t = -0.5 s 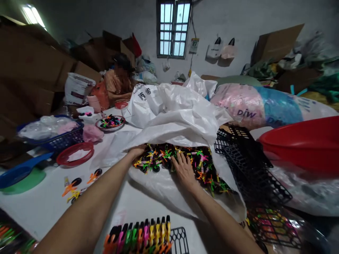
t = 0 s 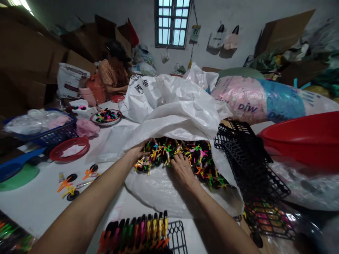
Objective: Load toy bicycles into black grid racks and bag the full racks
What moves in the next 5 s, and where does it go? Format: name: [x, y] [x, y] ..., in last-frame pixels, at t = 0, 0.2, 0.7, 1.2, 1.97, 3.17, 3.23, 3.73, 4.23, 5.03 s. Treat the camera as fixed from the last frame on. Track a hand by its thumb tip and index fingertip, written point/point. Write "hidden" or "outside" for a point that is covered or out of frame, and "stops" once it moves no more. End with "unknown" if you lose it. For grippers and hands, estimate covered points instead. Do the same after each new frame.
black grid rack with toy bicycles: [143, 237] [143, 237] [143, 237] [138, 225] [132, 243] outside outside outside [116, 247] [114, 249]
green toy bicycle: hidden hidden [231, 216] outside outside stops
green toy bicycle: hidden hidden hidden hidden hidden hidden hidden hidden [207, 223] [198, 238]
left hand: [152, 138]/[153, 140] [168, 143]/[169, 149] [202, 197]/[194, 184] outside outside outside outside outside outside outside
right hand: [174, 164]/[171, 163] [184, 176]/[181, 175] [233, 227]/[231, 217] outside unknown

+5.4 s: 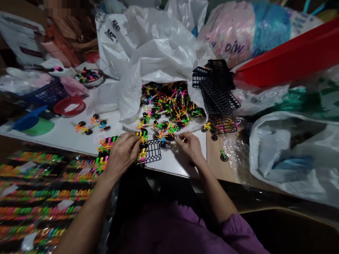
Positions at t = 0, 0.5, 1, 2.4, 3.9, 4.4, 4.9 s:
green toy bicycle: [172, 134] [148, 158] [147, 156] hidden hidden hidden hidden
blue toy bicycle: [162, 140] [162, 140] [162, 140] [166, 138] [144, 132] stops
green toy bicycle: hidden hidden hidden [164, 125] [161, 125] [153, 151] [150, 148]
left hand: [142, 144]/[143, 142] [141, 161]/[149, 157] [148, 164]/[151, 162] [150, 142]/[153, 141] [148, 138]/[149, 140] [145, 151]/[148, 147] [155, 157]/[155, 154]
right hand: [175, 141]/[176, 140] [153, 160]/[150, 161] [159, 155]/[157, 152] [158, 145]/[157, 144] [163, 131]/[163, 131] [153, 156]/[152, 155] [154, 159]/[151, 157]

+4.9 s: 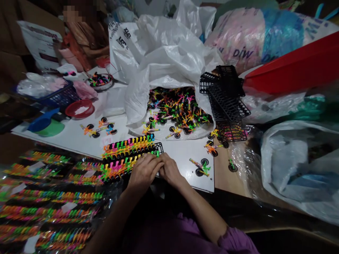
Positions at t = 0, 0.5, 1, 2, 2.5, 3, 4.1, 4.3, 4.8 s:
yellow toy bicycle: [148, 131] [148, 131] [148, 131] [152, 125] [157, 141] [155, 139] [156, 136] [156, 136] hidden
green toy bicycle: hidden hidden [150, 120] [150, 120] [150, 120] [150, 120] [149, 114] [168, 125] [178, 152]
left hand: [162, 163]/[162, 160] [161, 161]/[161, 158] [159, 162]/[160, 158] [151, 165]/[155, 162] [155, 144]/[156, 141] [157, 144]/[159, 143] [157, 142]/[157, 144] [157, 141]/[158, 143] [158, 140]/[158, 140]
right hand: [161, 164]/[157, 163] [159, 162]/[157, 162] [158, 161]/[159, 161] [158, 131]/[159, 130] [160, 148]/[157, 146] [160, 148]/[155, 146] [149, 122]/[148, 122] [167, 137]/[164, 135] [176, 154]/[179, 153]

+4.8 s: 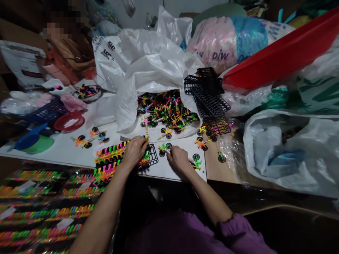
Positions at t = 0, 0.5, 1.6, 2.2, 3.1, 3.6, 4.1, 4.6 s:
green toy bicycle: [165, 149] [152, 153] hidden hidden hidden hidden hidden hidden
yellow and orange toy bicycle: [167, 132] [167, 132] [168, 143] [162, 142] [148, 137] stops
pink toy bicycle: [147, 123] [147, 123] [147, 123] [147, 123] [147, 123] [144, 125] [163, 153] [155, 150]
left hand: [148, 141]/[149, 142] [149, 163]/[151, 157] [149, 145]/[149, 146] [149, 146]/[153, 144] [152, 144]/[153, 145] [151, 144]/[152, 146] [149, 142]/[151, 141] [155, 157]/[157, 153]
right hand: [167, 153]/[170, 152] [156, 161]/[154, 160] [171, 151]/[171, 151] [155, 148]/[155, 147] [153, 149]/[152, 149] [146, 131]/[146, 130] [159, 158]/[159, 156] [157, 159]/[154, 159]

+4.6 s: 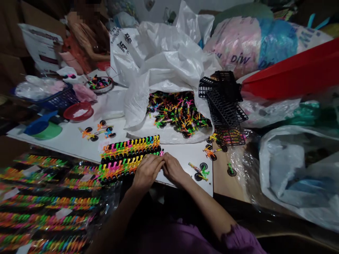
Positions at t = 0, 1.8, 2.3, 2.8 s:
black grid rack with toy bicycles: [131, 159] [149, 150] stops
clear plastic bag: hidden [111, 103] [112, 101] [113, 73]
left hand: [164, 164]/[166, 159] [96, 109]/[93, 108] [118, 100]/[115, 98] [133, 102]/[137, 104]

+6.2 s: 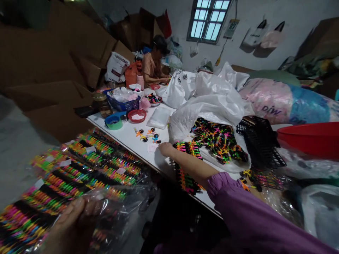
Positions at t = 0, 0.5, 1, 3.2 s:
clear plastic bag: hidden hidden [140, 202] [186, 117]
small pink paper label: [152, 147] [152, 147] [189, 157] [197, 161]
right hand: [161, 152]/[160, 149] [161, 147]/[158, 145] [200, 158]/[189, 155] [196, 97]/[195, 102]

